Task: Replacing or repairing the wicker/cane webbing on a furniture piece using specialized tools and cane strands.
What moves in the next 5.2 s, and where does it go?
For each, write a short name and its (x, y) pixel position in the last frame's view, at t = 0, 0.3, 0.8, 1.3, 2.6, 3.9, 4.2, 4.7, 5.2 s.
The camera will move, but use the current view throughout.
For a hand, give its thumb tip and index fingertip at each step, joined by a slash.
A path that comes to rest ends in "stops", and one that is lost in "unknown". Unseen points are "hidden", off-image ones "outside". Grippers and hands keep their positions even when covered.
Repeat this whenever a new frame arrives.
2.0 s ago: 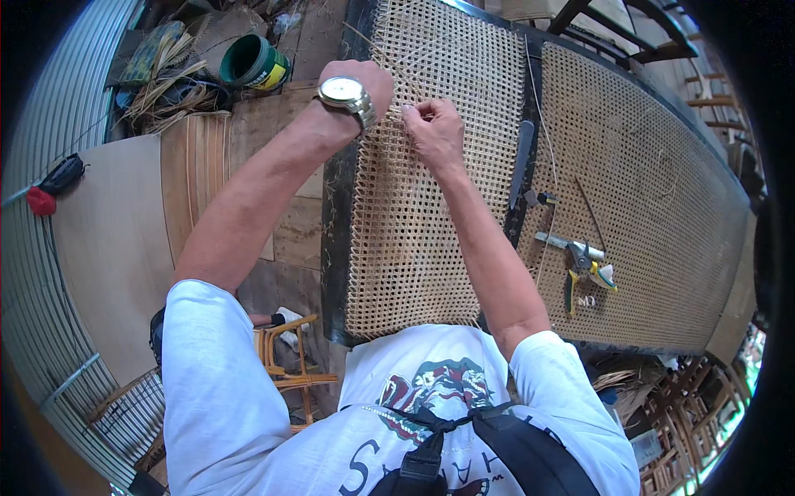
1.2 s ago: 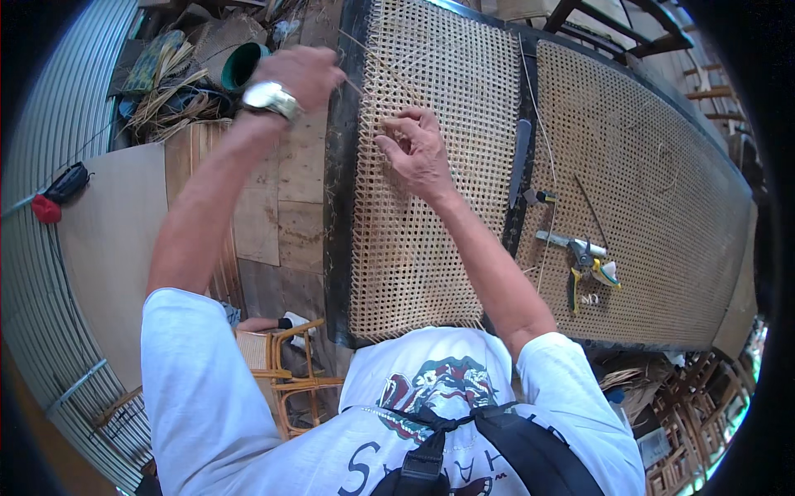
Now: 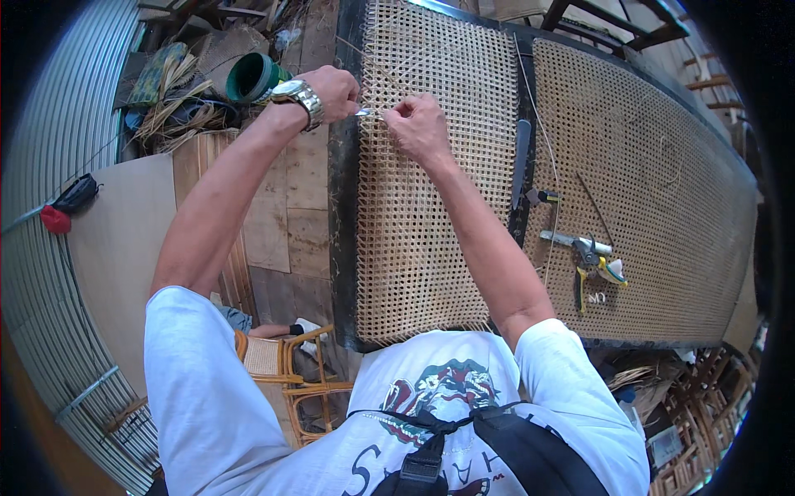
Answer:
thin cane strand: (380, 114) (381, 118) (381, 119) (374, 117) (349, 97) (374, 107) stops
left hand: (354, 107)/(347, 102) (363, 110)/(352, 107) (349, 105)/(355, 104) (357, 106)/(348, 104) (320, 64)/(298, 99) (346, 109)/(337, 108) (345, 104)/(338, 103) (341, 103)/(338, 104) (349, 95)/(347, 93)
right hand: (387, 113)/(396, 116) (391, 116)/(395, 119) (393, 115)/(396, 118) (387, 113)/(390, 118) (382, 139)/(393, 121) (385, 105)/(389, 113) stops

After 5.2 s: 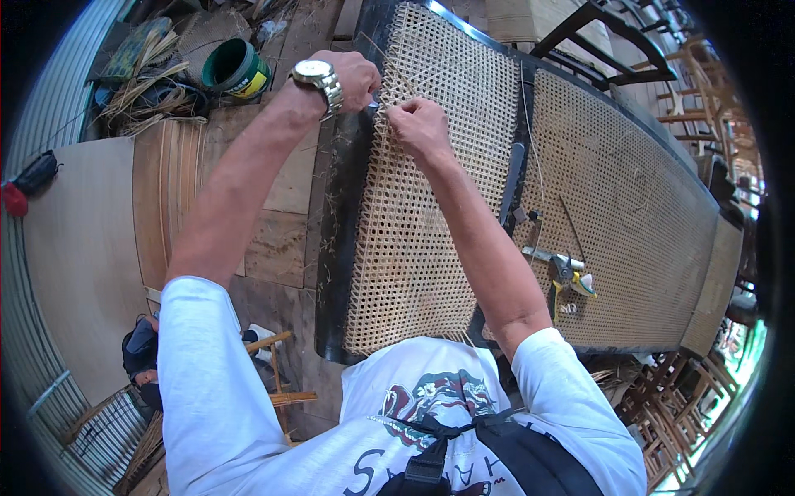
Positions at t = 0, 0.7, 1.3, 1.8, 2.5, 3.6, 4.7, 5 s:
yellow and green pruning shears: (563, 277) (563, 277) (563, 277) (563, 277) (563, 277) (563, 277) (379, 137) (381, 136)
small metal weaving tool: (373, 105) (374, 105) (376, 105) (357, 91) hidden hidden hidden hidden
thin cane strand: (383, 110) (394, 106) (386, 110) (382, 108) (362, 90) hidden (365, 97) (362, 67)
left hand: (364, 94)/(361, 91) (375, 93)/(374, 87) (372, 100)/(359, 92) (369, 99)/(352, 91) (307, 50)/(302, 58) (363, 84)/(357, 82) stops
right hand: (393, 111)/(392, 121) (393, 108)/(400, 119) (393, 109)/(399, 119) (391, 114)/(395, 125) (384, 116)/(391, 119) (549, 303)/(585, 275) (384, 139)/(372, 145) (385, 137)/(377, 141)

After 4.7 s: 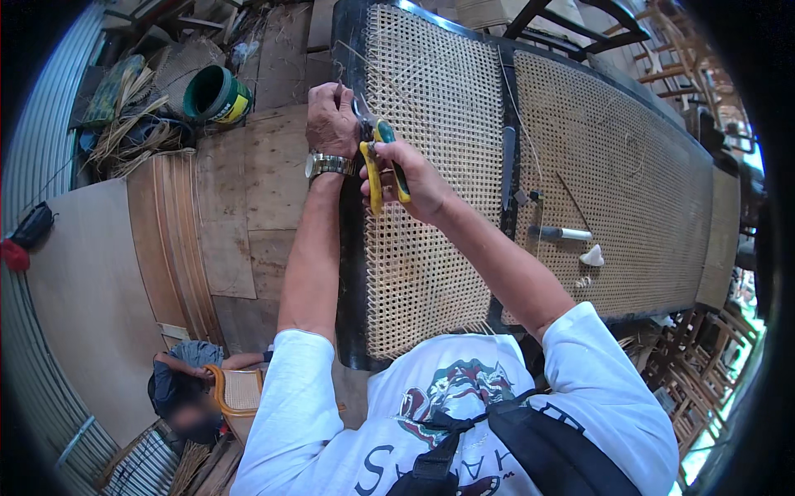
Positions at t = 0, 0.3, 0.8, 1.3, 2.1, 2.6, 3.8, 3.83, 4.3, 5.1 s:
yellow and green pruning shears: (374, 143) (376, 141) (533, 244) stops
thin cane strand: (352, 105) (344, 76) (353, 91) (363, 107) hidden hidden hidden hidden hidden hidden
thin cane strand: (538, 254) (538, 254) (538, 254) (538, 254) (538, 254) (538, 254) (538, 254) (538, 254) (548, 256) (566, 258)
left hand: (348, 87)/(342, 89) (350, 89)/(342, 88) (359, 105)/(354, 99) (359, 99)/(350, 102) (343, 91)/(336, 89) (345, 96)/(338, 96) (358, 131)/(366, 109) (356, 129)/(364, 108) (360, 123)/(359, 107) (498, 218)/(498, 226)
right hand: (379, 144)/(367, 151) (379, 142)/(371, 147) (475, 248)/(499, 213) (367, 114)/(367, 110) (374, 112)/(378, 111) (366, 112)/(376, 111) (487, 207)/(495, 199) (493, 218)/(504, 208) (522, 269)/(553, 245) (502, 242)/(500, 240)

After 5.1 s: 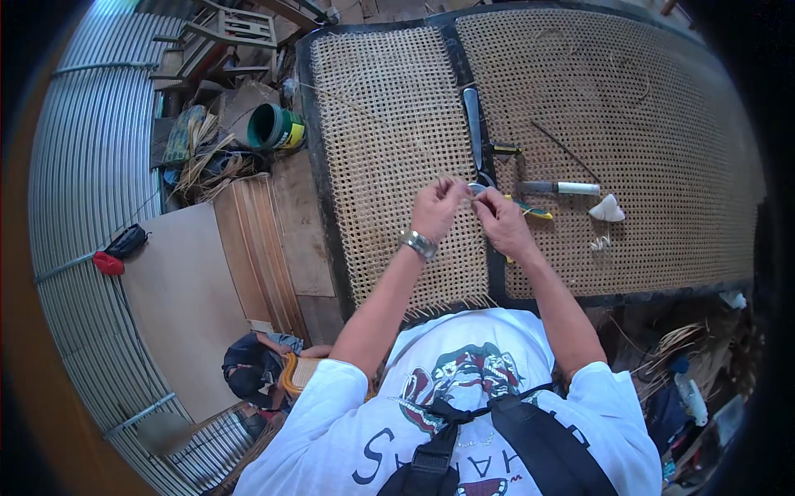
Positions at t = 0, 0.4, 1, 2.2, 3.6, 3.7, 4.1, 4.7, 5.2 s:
small metal weaving tool: hidden hidden hidden hidden (357, 102) (369, 115) (372, 118) (376, 123) (293, 81)
thin cane strand: (342, 100) (342, 100) (333, 105) (399, 131) (388, 122) (390, 125) (390, 125) (385, 126) (337, 105)
thin cane strand: (465, 192) (369, 172) (310, 135) stops
left hand: (460, 180)/(468, 189) (351, 162)/(353, 168) (311, 177)/(324, 194) (369, 116)/(365, 119) (353, 98)/(345, 102) (361, 112)/(357, 113) (367, 113)/(364, 115) (371, 117)/(358, 122) (284, 71)/(265, 73)
right hand: (477, 205)/(477, 204) (495, 163)/(503, 154) (371, 120)/(376, 121) (413, 121)/(416, 124) (393, 108)/(395, 114) (396, 113)/(399, 117) (403, 113)/(406, 118) (387, 122)/(391, 125) (371, 117)/(379, 111)

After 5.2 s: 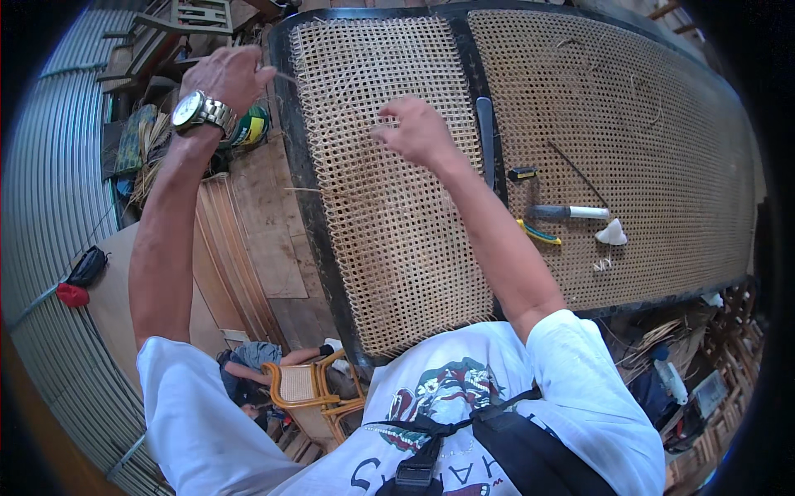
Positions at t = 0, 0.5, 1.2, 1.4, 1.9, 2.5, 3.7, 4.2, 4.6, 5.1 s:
small metal weaving tool: (283, 77) (361, 117) (368, 123) (370, 125) (291, 74) (357, 119) hidden hidden (358, 110) (299, 69)
thin cane strand: (333, 105) (384, 123) (387, 126) (379, 124) (332, 95) (376, 114) (345, 71) (371, 110) (364, 112) (332, 88)
left hand: (272, 63)/(245, 66) (354, 110)/(344, 112) (363, 115)/(356, 115) (361, 120)/(354, 123) (274, 59)/(252, 63) (346, 112)/(340, 112) (329, 62)/(296, 69) (345, 97)/(339, 100) (355, 108)/(335, 111) (297, 57)/(274, 54)
right hand: (378, 126)/(385, 116) (395, 109)/(397, 117) (399, 116)/(407, 120) (382, 123)/(390, 128) (377, 110)/(385, 113) (390, 113)/(392, 118) (362, 65)/(351, 68) (382, 105)/(389, 110) (369, 109)/(375, 115) (353, 94)/(361, 90)

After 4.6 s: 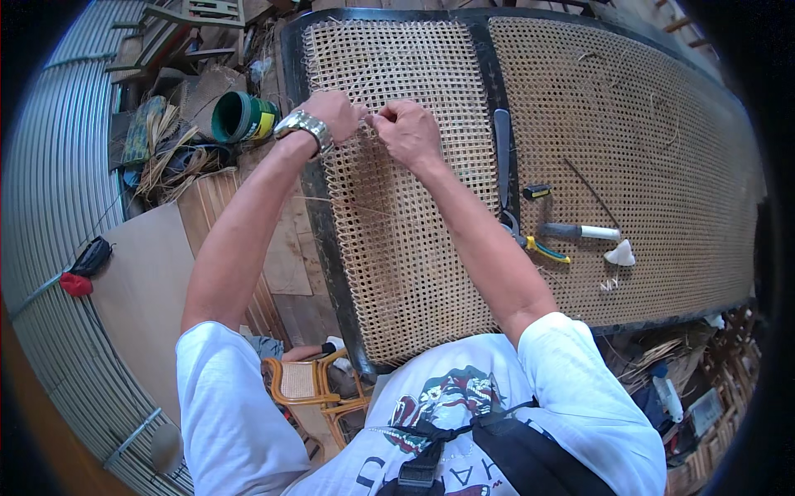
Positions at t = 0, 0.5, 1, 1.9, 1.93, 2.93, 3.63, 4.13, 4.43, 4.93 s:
small metal weaving tool: (365, 118) (305, 76) (347, 110) (354, 118) (353, 117) (333, 108) (331, 108) (330, 107) (339, 106) (350, 110)
thin cane strand: (371, 120) (339, 97) (365, 111) (363, 116) (360, 116) (344, 103) (314, 84) (348, 101) (361, 111) (356, 111)
left hand: (362, 116)/(341, 118) (302, 64)/(278, 59) (335, 105)/(327, 104) (350, 106)/(340, 111) (348, 104)/(338, 109) (328, 103)/(321, 104) (264, 57)/(259, 81) (324, 103)/(315, 106) (332, 101)/(323, 100) (337, 105)/(329, 106)
right hand: (377, 118)/(383, 123) (360, 103)/(369, 98) (378, 109)/(383, 112) (368, 113)/(378, 117) (364, 114)/(374, 118) (353, 103)/(355, 96) (328, 90)/(333, 90) (372, 103)/(370, 107) (383, 102)/(383, 106) (360, 108)/(366, 109)

